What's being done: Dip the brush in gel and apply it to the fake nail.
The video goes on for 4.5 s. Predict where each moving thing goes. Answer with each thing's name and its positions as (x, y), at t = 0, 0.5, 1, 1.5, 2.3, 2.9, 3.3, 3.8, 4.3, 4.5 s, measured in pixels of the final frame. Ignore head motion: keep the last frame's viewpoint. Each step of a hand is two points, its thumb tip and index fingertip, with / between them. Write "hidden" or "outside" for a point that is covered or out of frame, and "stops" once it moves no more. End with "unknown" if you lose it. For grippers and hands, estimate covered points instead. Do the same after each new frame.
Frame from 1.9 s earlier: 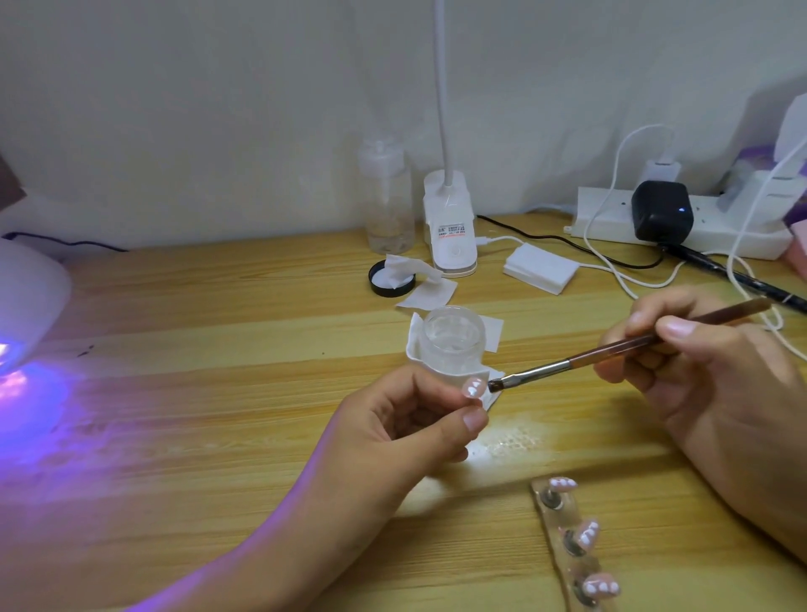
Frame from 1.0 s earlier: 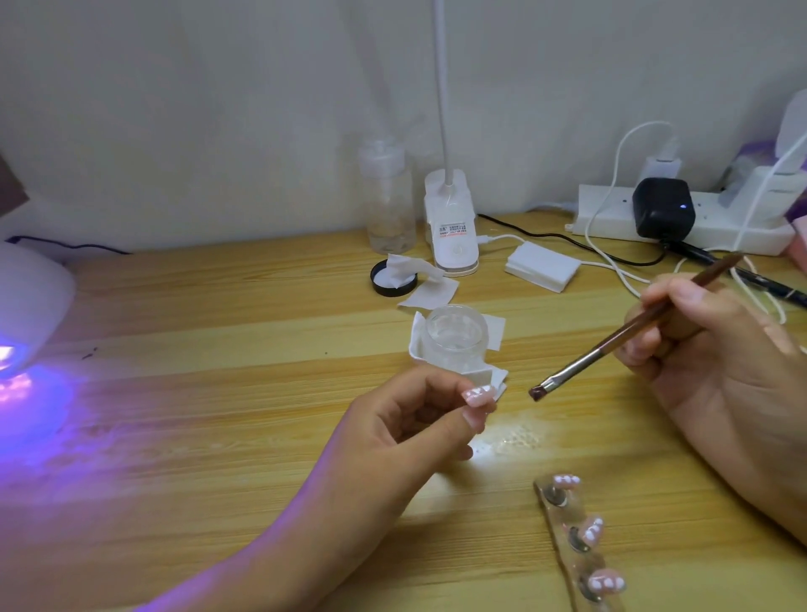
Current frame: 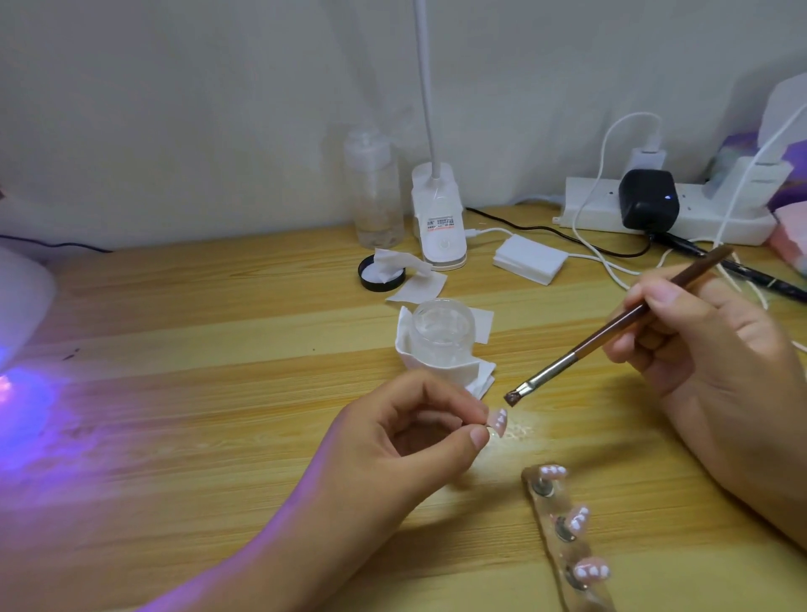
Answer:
brown-handled nail brush: (618, 326) (616, 333) (604, 342) (613, 289) (622, 327) (608, 338) (616, 332) (616, 336) (625, 332) (633, 311)
large pink fake nail with white dots on a stand: (498, 421) (500, 434) (496, 436) (495, 410) (502, 433) (501, 432) (495, 420) (486, 408) (479, 403) (533, 482)
left hand: (497, 445)/(486, 438) (498, 452)/(492, 446) (493, 456)/(488, 441) (494, 431)/(489, 418) (498, 453)/(495, 441) (496, 447)/(489, 435) (495, 448)/(490, 433) (490, 445)/(482, 430) (488, 441)/(478, 429) (552, 507)/(532, 492)
right hand: (640, 284)/(636, 303) (629, 297)/(632, 305) (650, 308)/(618, 310) (642, 292)/(632, 282) (659, 305)/(645, 298) (649, 312)/(627, 308) (655, 313)/(634, 306) (638, 331)/(629, 322) (644, 332)/(627, 319) (646, 307)/(638, 295)

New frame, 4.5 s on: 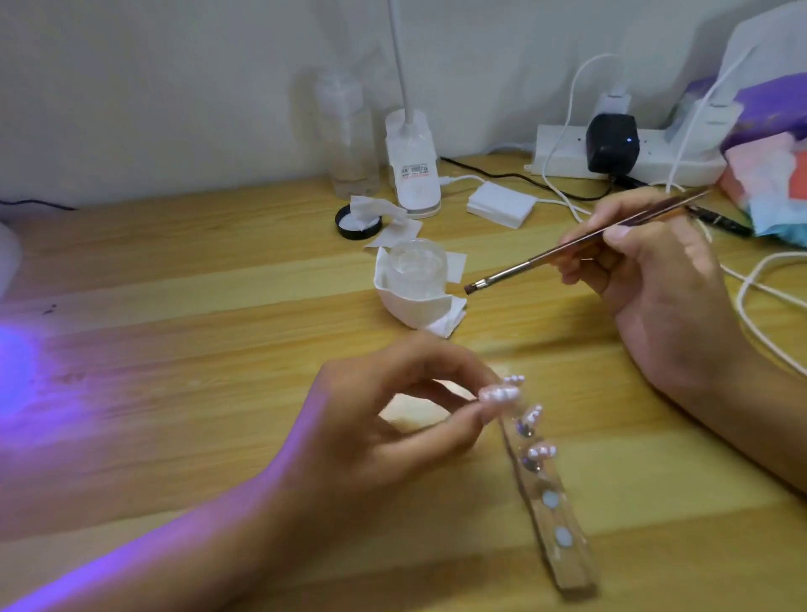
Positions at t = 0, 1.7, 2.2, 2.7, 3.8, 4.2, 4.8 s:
brown-handled nail brush: (589, 238) hidden hidden hidden (601, 225) (593, 212) (592, 209)
large pink fake nail with white dots on a stand: (499, 395) (563, 494) stops
small pink fake nail with white dots on a stand: (513, 380) (513, 380) (513, 380) (513, 380) (513, 380) (525, 381) (400, 263)

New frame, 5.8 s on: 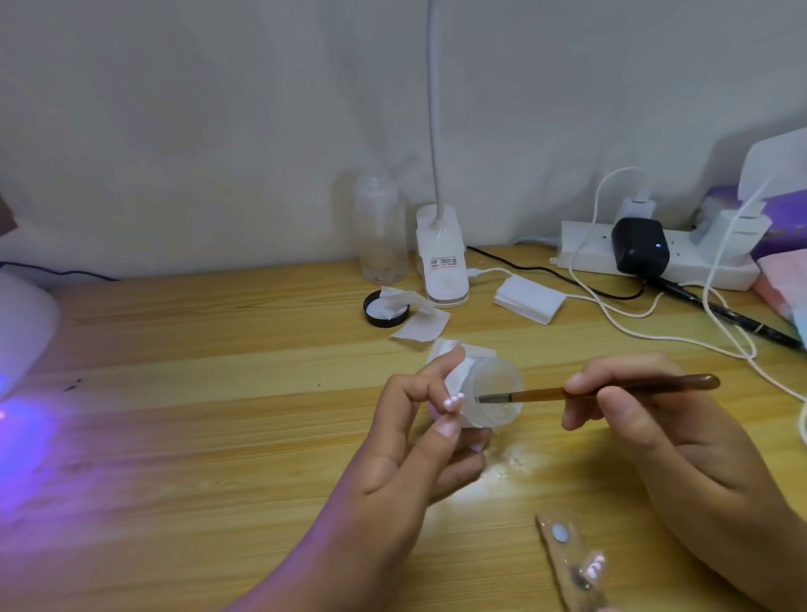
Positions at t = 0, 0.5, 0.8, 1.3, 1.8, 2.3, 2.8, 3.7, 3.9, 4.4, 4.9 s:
brown-handled nail brush: (595, 391) (646, 356) (621, 363) (611, 381) (623, 372) (605, 383) (607, 378) (625, 364) (619, 358) (615, 356) (609, 346)
small pink fake nail with white dots on a stand: (454, 401) (408, 375) (489, 423) (483, 432) (496, 433) (506, 452) (497, 441) (488, 433) (548, 486) (571, 514) (572, 514)
small clear gel jar: (489, 392) (451, 371) stops
left hand: (457, 411)/(455, 411) (409, 396)/(418, 388) (485, 462)/(483, 445) (487, 464)/(475, 453) (495, 465)/(482, 448) (499, 475)/(489, 458) (499, 474)/(484, 460) (505, 471)/(486, 456) (568, 511)/(550, 498) (577, 535)/(579, 526) (602, 589)/(582, 580)
right hand: (610, 389)/(571, 378) (689, 351)/(655, 342) (655, 347)/(642, 350) (646, 366)/(628, 370) (653, 330)/(641, 351) (650, 346)/(643, 341) (655, 346)/(652, 342) (655, 353)/(660, 312) (645, 342)/(654, 309) (651, 339)/(652, 313) (646, 338)/(619, 329)

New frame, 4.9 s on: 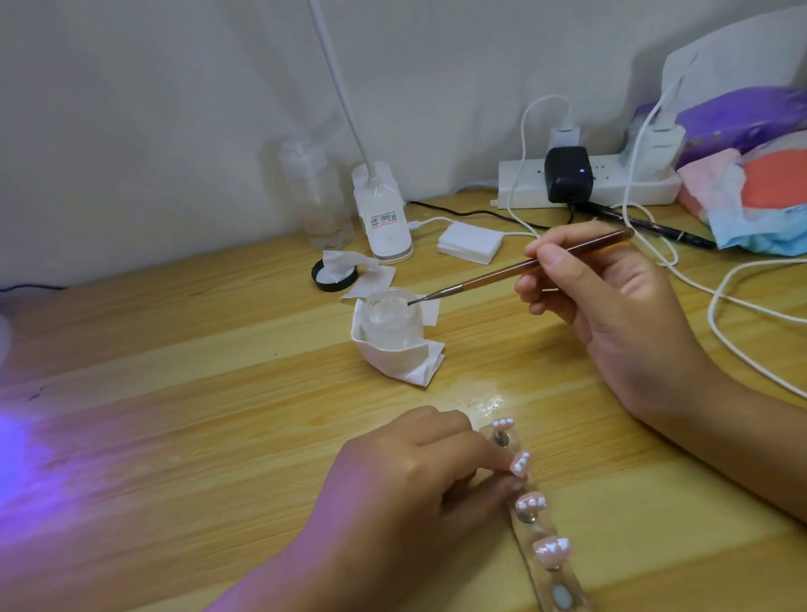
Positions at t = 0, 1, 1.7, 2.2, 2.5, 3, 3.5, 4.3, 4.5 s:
brown-handled nail brush: (521, 268) (494, 295) (490, 334) (541, 293) (546, 263) (534, 304) (533, 306) (538, 308) (547, 295)
pink fake nail with white dots on a stand: (521, 463) (344, 331) (365, 337) (334, 324) (362, 345) (427, 379) (426, 378) (435, 378) (435, 374)
small clear gel jar: (392, 319) (400, 317) (415, 335) (390, 321) stops
left hand: (522, 475)/(511, 473) (344, 341)/(371, 335) (371, 345)/(387, 344) (345, 334)/(364, 327) (381, 377)/(387, 365) (425, 401)/(436, 392) (417, 399)/(429, 394) (421, 398)/(434, 388) (426, 398)/(435, 384)
right hand: (549, 254)/(529, 251) (523, 289)/(495, 279) (508, 334)/(475, 337) (565, 294)/(534, 292) (588, 249)/(562, 242) (565, 271)/(555, 281) (562, 279)/(551, 285) (565, 276)/(556, 283) (580, 266)/(569, 273)

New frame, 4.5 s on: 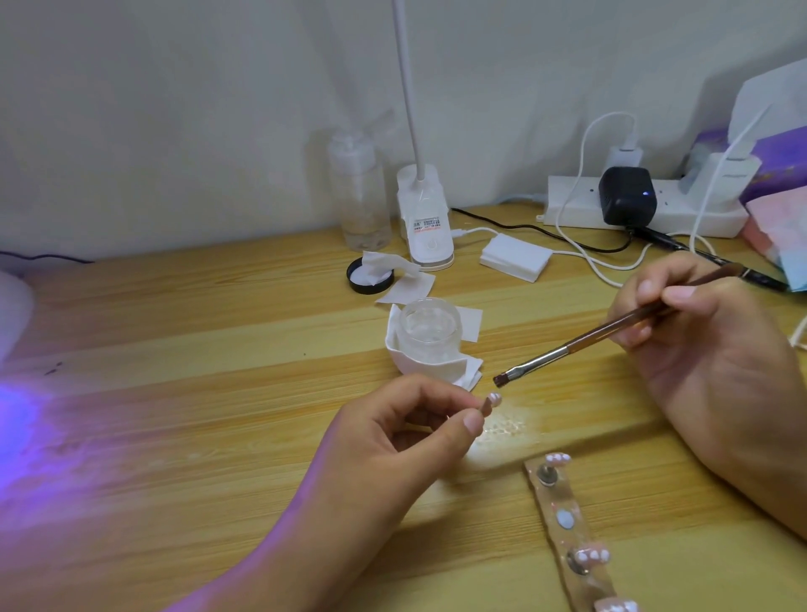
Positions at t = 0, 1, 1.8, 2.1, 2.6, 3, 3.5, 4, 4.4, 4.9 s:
brown-handled nail brush: (618, 326) (613, 334) (605, 306) (604, 306) (605, 294) (613, 285) (612, 280) (605, 309) (553, 355) (625, 333)
pink fake nail with white dots on a stand: (493, 400) (481, 393) (573, 512) (582, 514) stops
pink fake nail with white dots on a stand: (591, 555) (591, 555) (591, 555) (591, 555) (596, 559) (454, 413) (362, 333) (403, 337) (414, 346) (396, 333)
small clear gel jar: (430, 329) (430, 329) (430, 329) (430, 329) (430, 329) (430, 329) (430, 329) (448, 334) (461, 344) (437, 330)
left hand: (487, 428)/(491, 412) (480, 426)/(484, 407) (588, 516)/(576, 503) (588, 538)/(589, 489) (604, 552)/(555, 544) (499, 458)/(476, 448) (394, 359)/(385, 339) (411, 355)/(421, 349) (426, 364)/(432, 359) (406, 351)/(419, 344)
right hand: (656, 297)/(652, 305) (665, 310)/(648, 314) (633, 288)/(624, 292) (632, 286)/(626, 290) (640, 272)/(614, 274) (646, 277)/(620, 274) (640, 289)/(605, 271) (636, 315)/(604, 304) (573, 362)/(529, 354) (653, 341)/(616, 342)

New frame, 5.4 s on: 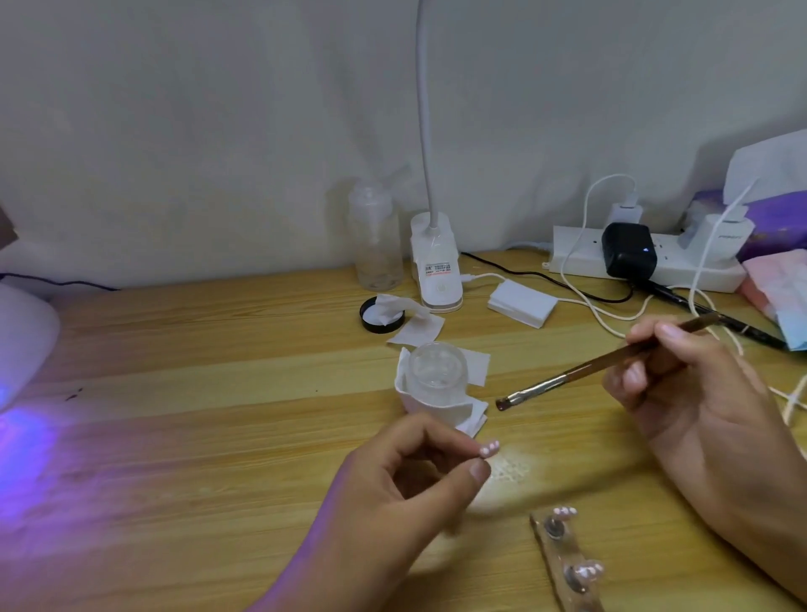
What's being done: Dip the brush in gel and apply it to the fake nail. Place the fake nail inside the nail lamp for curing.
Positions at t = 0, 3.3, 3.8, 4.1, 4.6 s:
long translucent nail holder strip: (566, 565) hidden outside outside outside

